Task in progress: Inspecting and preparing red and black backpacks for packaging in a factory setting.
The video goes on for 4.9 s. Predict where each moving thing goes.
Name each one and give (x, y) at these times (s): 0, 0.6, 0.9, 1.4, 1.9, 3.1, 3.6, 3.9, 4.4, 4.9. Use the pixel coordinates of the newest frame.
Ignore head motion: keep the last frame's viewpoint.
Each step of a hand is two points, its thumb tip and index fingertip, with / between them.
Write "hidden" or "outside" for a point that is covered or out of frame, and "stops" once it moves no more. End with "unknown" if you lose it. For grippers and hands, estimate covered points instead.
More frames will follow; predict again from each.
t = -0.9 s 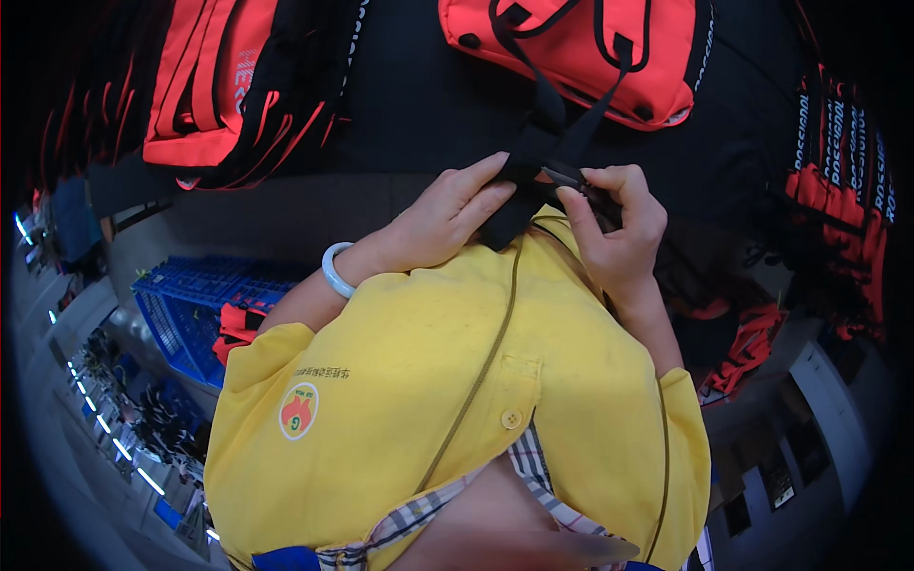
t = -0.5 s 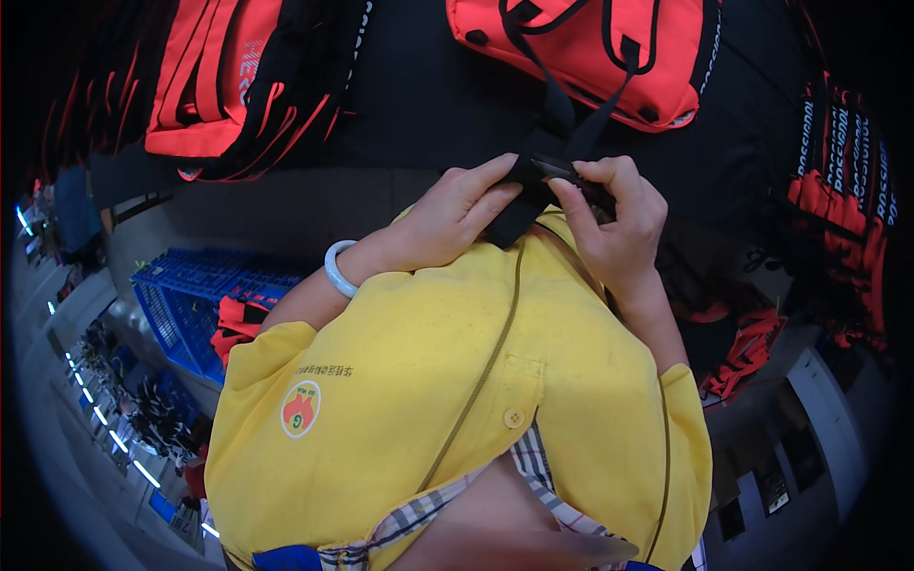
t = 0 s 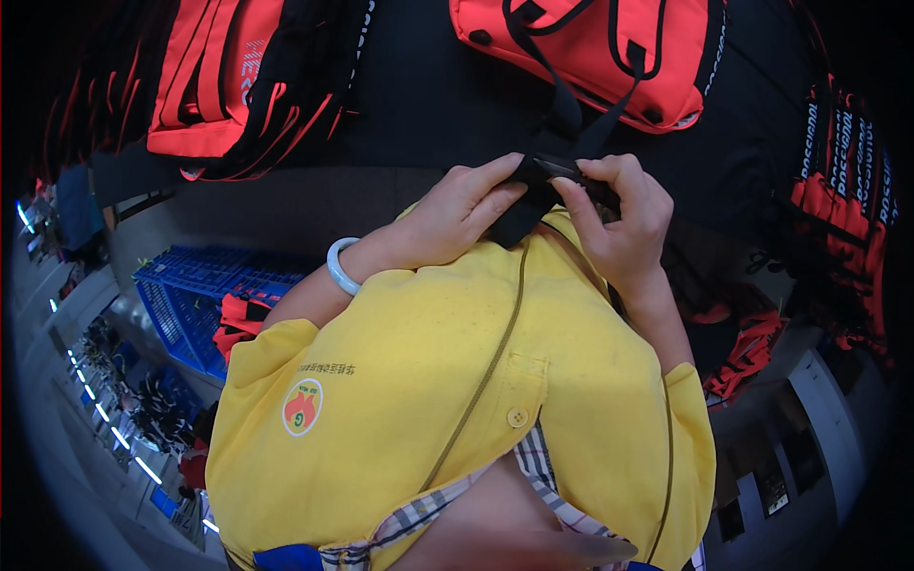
red and black backpack: (583, 51) (579, 49) (578, 47) (578, 51) (589, 57) (566, 72) (570, 79) (572, 85) (561, 89) (563, 91)
small thread snips: (574, 176) (574, 171) (565, 204) (562, 169) (570, 171) (665, 257) hidden hidden hidden hidden
left hand: (519, 193)/(532, 183) (516, 178)/(536, 168) (515, 175)/(540, 160) (512, 182)/(527, 172) (521, 189)/(543, 170) (363, 143)/(365, 117) (448, 66)/(440, 75) (446, 78)/(441, 73) (498, 115)/(496, 120) (517, 133)/(510, 151)
right hand: (556, 183)/(587, 174) (559, 179)/(589, 164) (576, 188)/(550, 163) (546, 174)/(571, 163) (564, 174)/(586, 170) (650, 246)/(658, 246) (653, 161)/(654, 144) (634, 150)/(620, 144) (645, 184)/(634, 199) (620, 185)/(614, 199)

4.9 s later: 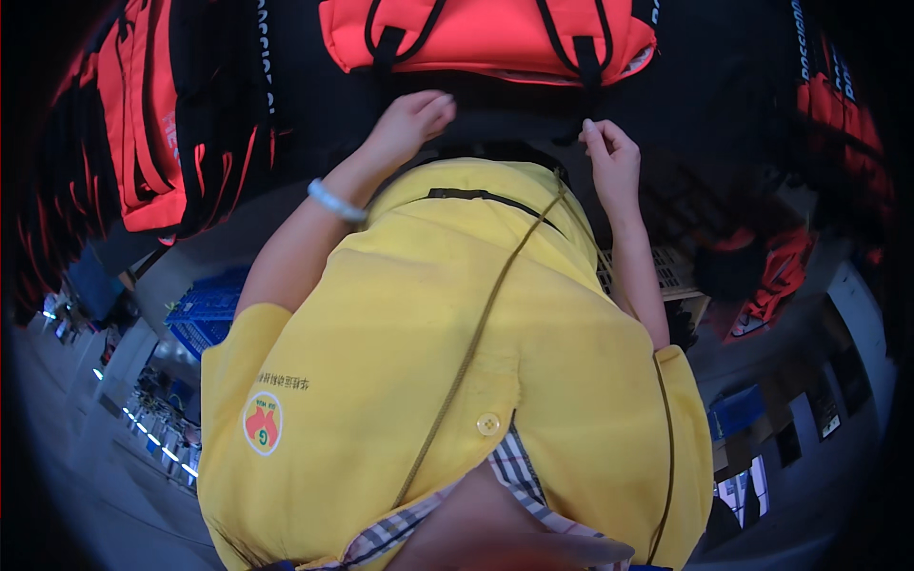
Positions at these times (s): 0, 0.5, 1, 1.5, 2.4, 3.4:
red and black backpack: (488, 36) (488, 36) (496, 32) outside outside hidden
left hand: (448, 98)/(447, 119) (368, 139)/(379, 140) (330, 86)/(328, 82) (377, 51)/(316, 32) (369, 73)/(370, 68) unknown
right hand: (585, 122)/(583, 139) (589, 77)/(573, 91) (587, 99)/(580, 104) (633, 72)/(630, 66) (652, 75)/(676, 65) unknown

